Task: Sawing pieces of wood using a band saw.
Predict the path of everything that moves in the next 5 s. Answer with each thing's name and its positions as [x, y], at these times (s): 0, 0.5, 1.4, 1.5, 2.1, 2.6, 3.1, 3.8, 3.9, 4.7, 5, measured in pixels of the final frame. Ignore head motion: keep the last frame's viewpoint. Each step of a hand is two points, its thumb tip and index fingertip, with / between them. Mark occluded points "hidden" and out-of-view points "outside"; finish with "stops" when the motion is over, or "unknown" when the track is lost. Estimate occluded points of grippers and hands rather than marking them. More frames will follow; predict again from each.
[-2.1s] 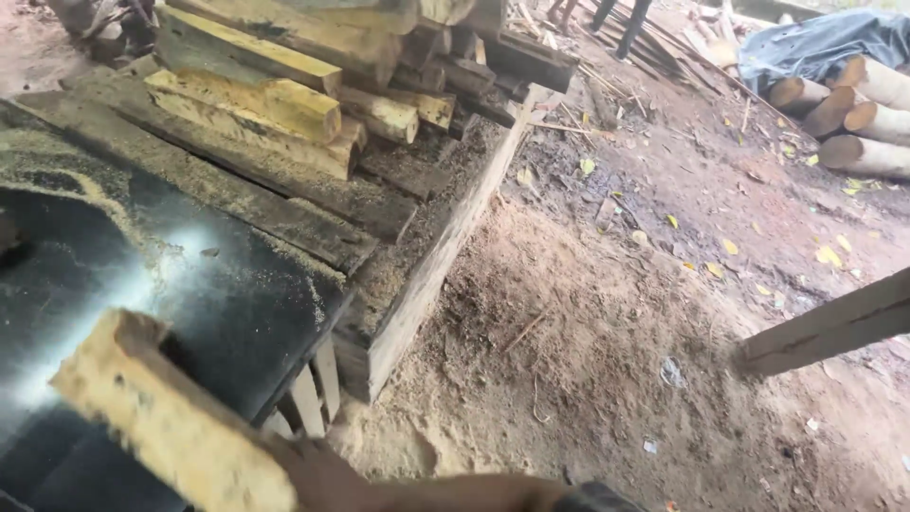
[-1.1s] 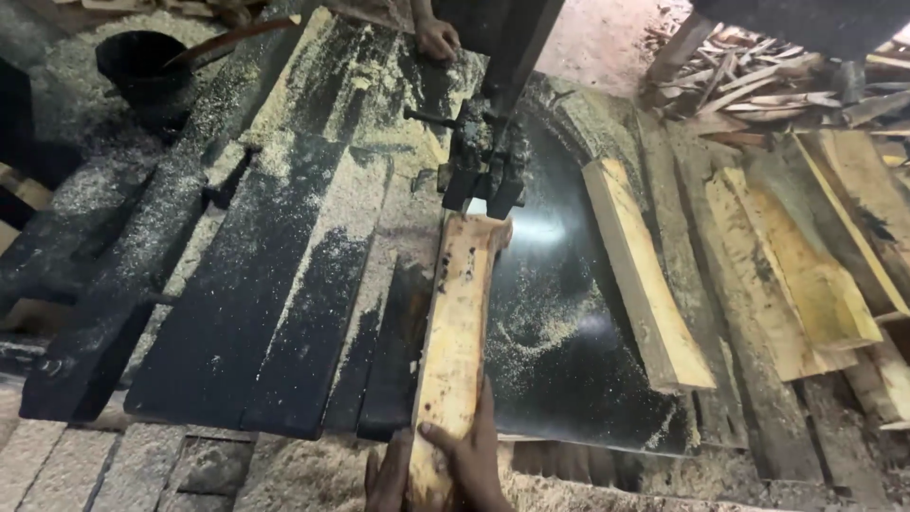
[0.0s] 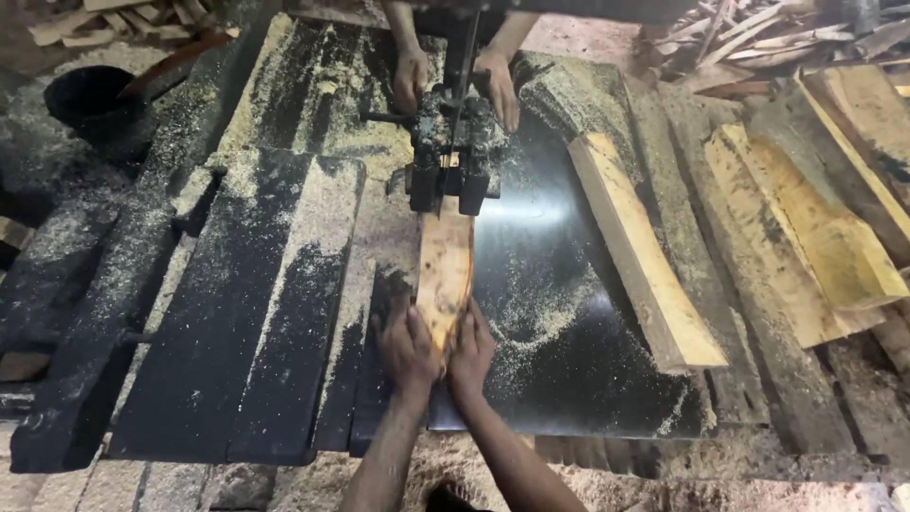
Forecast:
pale spotted wood block with a knobbed end: [445, 249] [447, 257] [497, 190] [497, 190] [497, 190] [497, 190] [622, 289] outside outside [380, 386] [389, 327]
long pale squared wood piece: [644, 253] [643, 259] [434, 462] [431, 441] [439, 342] [446, 217] [576, 174] stops
left hand: [411, 308]/[409, 287] [420, 336]/[393, 304] outside outside [420, 496]/[411, 464] [428, 291]/[422, 282] [455, 448]/[435, 409] outside/[420, 502] outside/[415, 496] outside/[404, 437] [458, 473]/[402, 396]
right hand: [470, 315]/[467, 298] [584, 283]/[594, 277] outside outside/[463, 502] [459, 441]/[470, 409] [467, 254]/[467, 241] [602, 310]/[632, 283] outside/[455, 448] outside/[454, 440] [410, 454]/[460, 379] [411, 412]/[452, 350]

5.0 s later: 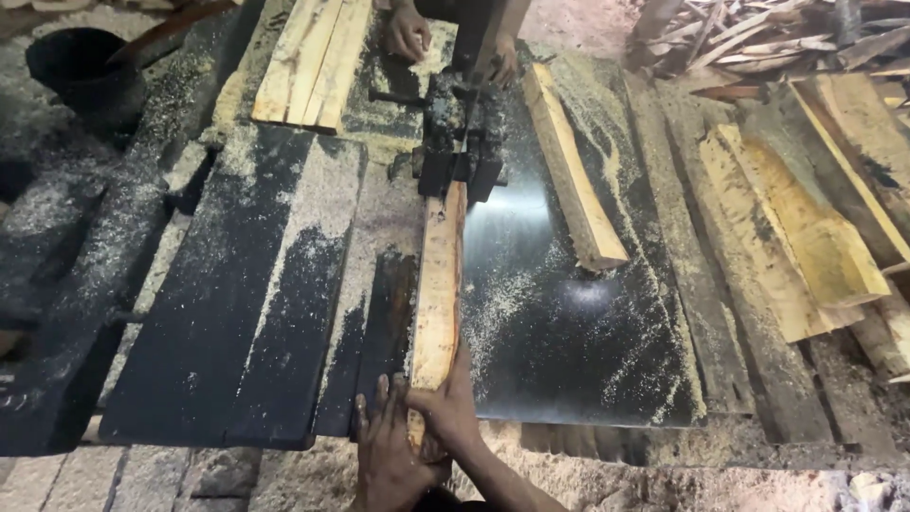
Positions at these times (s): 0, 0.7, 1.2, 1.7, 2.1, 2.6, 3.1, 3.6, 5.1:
pale spotted wood block with a knobbed end: [438, 299] [520, 394] [501, 312] [521, 258] [503, 216] [574, 322] [574, 322] [574, 322] [531, 507]
long pale squared wood piece: [572, 168] [572, 168] [572, 168] [572, 168] [572, 168] [560, 210] [432, 480] [426, 400] [451, 209]
left hand: [449, 454]/[397, 378] [450, 408]/[402, 324] [423, 383]/[408, 317] [430, 341]/[413, 286] [437, 284]/[411, 233] [458, 347]/[418, 291] unknown
right hand: [407, 393]/[448, 334] [421, 329]/[458, 288] [451, 338]/[449, 317] [451, 307]/[449, 289] [458, 243]/[466, 230] [536, 295]/[573, 265] outside outside/[437, 472] outside/[509, 460]

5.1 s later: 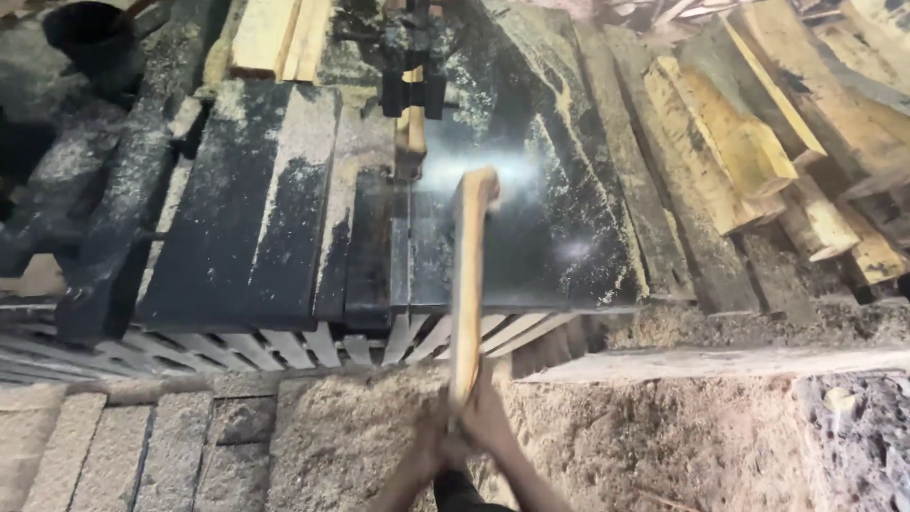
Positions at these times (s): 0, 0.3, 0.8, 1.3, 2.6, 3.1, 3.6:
pale spotted wood block with a knobbed end: [469, 292] [402, 304] [384, 219] [399, 187] [346, 201] [346, 201] hidden
yellow wedge-shaped wood piece: [739, 135] [739, 135] [739, 135] [739, 135] [739, 135] [739, 156] [473, 331]
left hand: [469, 420]/[448, 382] [425, 451]/[397, 418] [411, 371]/[377, 331] [411, 310]/[374, 270] [351, 301]/[318, 260] [372, 285]/[348, 250] [456, 474]/[437, 412]
right hand: [448, 383]/[482, 339] [384, 408]/[424, 332] [382, 327]/[417, 271] [381, 262]/[411, 221] [515, 212]/[549, 180] [696, 223]/[723, 219] [457, 452]/[476, 408]

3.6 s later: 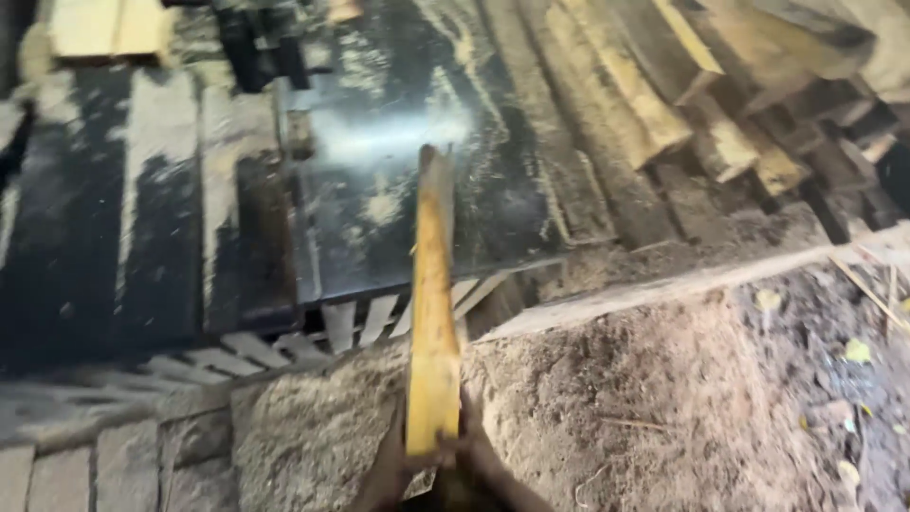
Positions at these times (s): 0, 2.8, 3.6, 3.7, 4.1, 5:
yellow wedge-shaped wood piece: [434, 306] [499, 85] stops
tapered wood slab with a yellow edge: [675, 36] [713, 25] [435, 274] [402, 298] [275, 322] outside
left hand: [439, 446]/[415, 388] [329, 261]/[291, 232] [471, 372]/[441, 328] [441, 409]/[431, 373] [359, 417]/[358, 384] [310, 283]/[309, 256]
right hand: [439, 424]/[456, 378] [655, 132]/[689, 87] [493, 313]/[477, 309] [464, 347]/[478, 321] [380, 378]/[400, 323] [378, 253]/[376, 236]

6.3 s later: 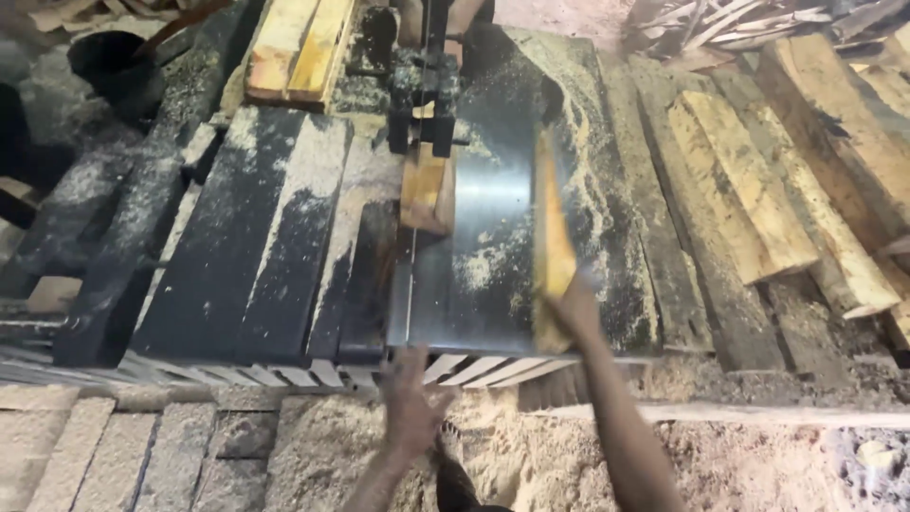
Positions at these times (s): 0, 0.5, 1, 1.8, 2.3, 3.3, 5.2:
yellow wedge-shaped wood piece: [555, 242] [390, 399] [392, 226] [404, 157] [404, 157] hidden hidden
tapered wood slab with a yellow edge: [427, 171] [427, 171] [427, 171] [538, 169] [356, 475] [196, 174] hidden
thick brown wood slab with a black mark: [839, 135] [839, 135] [839, 135] [839, 135] [839, 135] [839, 135] [879, 152]
left hand: [457, 395]/[420, 341] outside/[385, 491] [394, 330]/[390, 307] [438, 294]/[408, 250] unknown
right hand: [540, 296]/[573, 279] [374, 484]/[416, 411] [406, 271]/[420, 254] [536, 234]/[560, 217] outside/[423, 431] [383, 275]/[422, 241] [820, 226]/[867, 180]

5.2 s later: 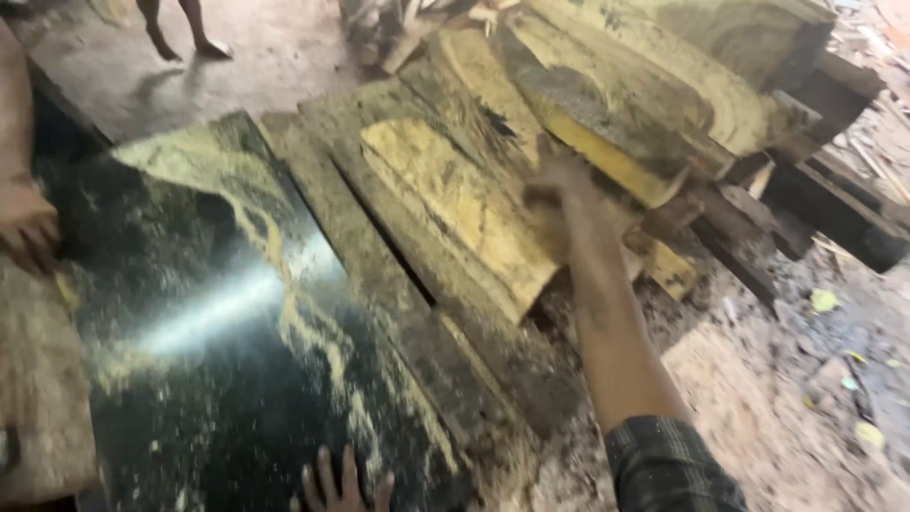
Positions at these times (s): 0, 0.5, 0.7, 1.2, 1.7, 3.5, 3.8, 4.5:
thick brown wood slab with a black mark: [512, 128] outside outside outside outside outside outside outside
right hand: [530, 199]/[542, 129] [434, 457]/[468, 369] outside outside/[190, 434] outside/[158, 455] [120, 491]/[121, 444] outside outside

